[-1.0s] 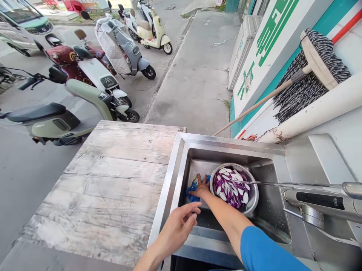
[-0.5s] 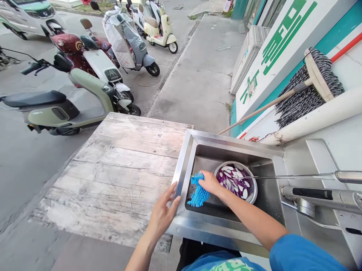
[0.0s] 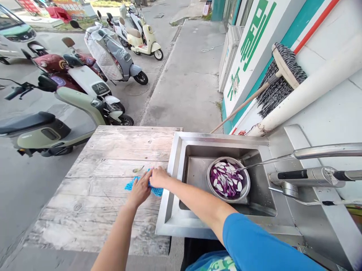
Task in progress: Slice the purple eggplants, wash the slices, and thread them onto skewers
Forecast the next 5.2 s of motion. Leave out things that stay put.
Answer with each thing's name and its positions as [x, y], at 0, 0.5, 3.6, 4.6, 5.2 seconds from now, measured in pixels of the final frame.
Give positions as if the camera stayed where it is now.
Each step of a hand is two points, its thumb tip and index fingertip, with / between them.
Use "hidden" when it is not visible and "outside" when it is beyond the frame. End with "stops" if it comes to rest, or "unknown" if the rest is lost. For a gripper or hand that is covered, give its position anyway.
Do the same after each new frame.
left hand: [147, 185]/[154, 171] [153, 178]/[154, 162] [227, 180]/[226, 179] [211, 180]/[210, 179] [214, 182]/[213, 182]
right hand: [146, 177]/[144, 173] [220, 191]/[214, 180] [224, 178]/[223, 178] [220, 187]/[216, 175] [228, 180]/[228, 169]

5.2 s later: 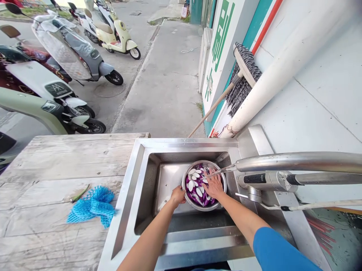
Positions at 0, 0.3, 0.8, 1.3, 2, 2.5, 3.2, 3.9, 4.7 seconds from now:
left hand: [186, 190]/[187, 190] [182, 190]/[183, 189] [180, 188]/[177, 186] unknown
right hand: [202, 185]/[203, 173] [200, 185]/[201, 174] [193, 194]/[192, 183] [224, 191]/[222, 187] [229, 186]/[233, 198] [231, 186]/[235, 200] [241, 187]/[238, 198] stops

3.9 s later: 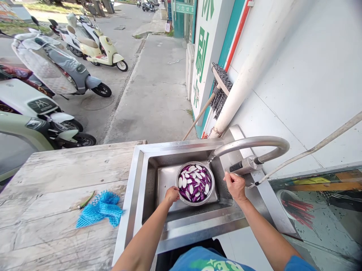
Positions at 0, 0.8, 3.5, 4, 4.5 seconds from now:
steel bowl of eggplant slices: [195, 184] [195, 184] [135, 209] [131, 208] [128, 209]
left hand: [179, 191]/[179, 190] [178, 190]/[179, 190] [97, 224]/[98, 223] [104, 238]/[106, 235] [103, 244]/[96, 245]
right hand: [226, 173]/[225, 182] [225, 174]/[225, 182] [160, 182]/[162, 185] [155, 180]/[157, 183] [112, 221]/[100, 204]

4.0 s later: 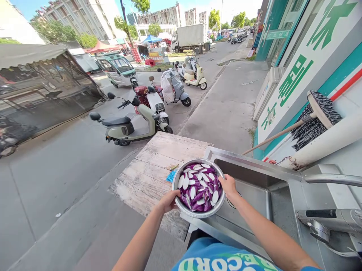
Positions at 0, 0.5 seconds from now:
right hand: [220, 177]/[220, 181] [193, 187]/[191, 173]

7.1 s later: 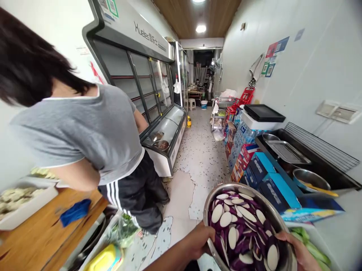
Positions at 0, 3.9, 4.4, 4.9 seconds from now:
steel bowl of eggplant slices: [247, 232] [200, 85] stops
right hand: [274, 233]/[265, 231] [202, 85]/[202, 85] [200, 85]/[199, 85] [199, 85]/[199, 85]

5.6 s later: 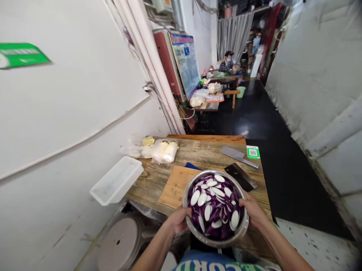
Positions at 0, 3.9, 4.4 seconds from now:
steel bowl of eggplant slices: [215, 208] [196, 188] [196, 189]
left hand: [191, 219]/[194, 212] [182, 175]/[185, 175] [179, 176]/[184, 173]
right hand: [241, 206]/[234, 195] [209, 195]/[212, 194] [210, 195]/[213, 193]

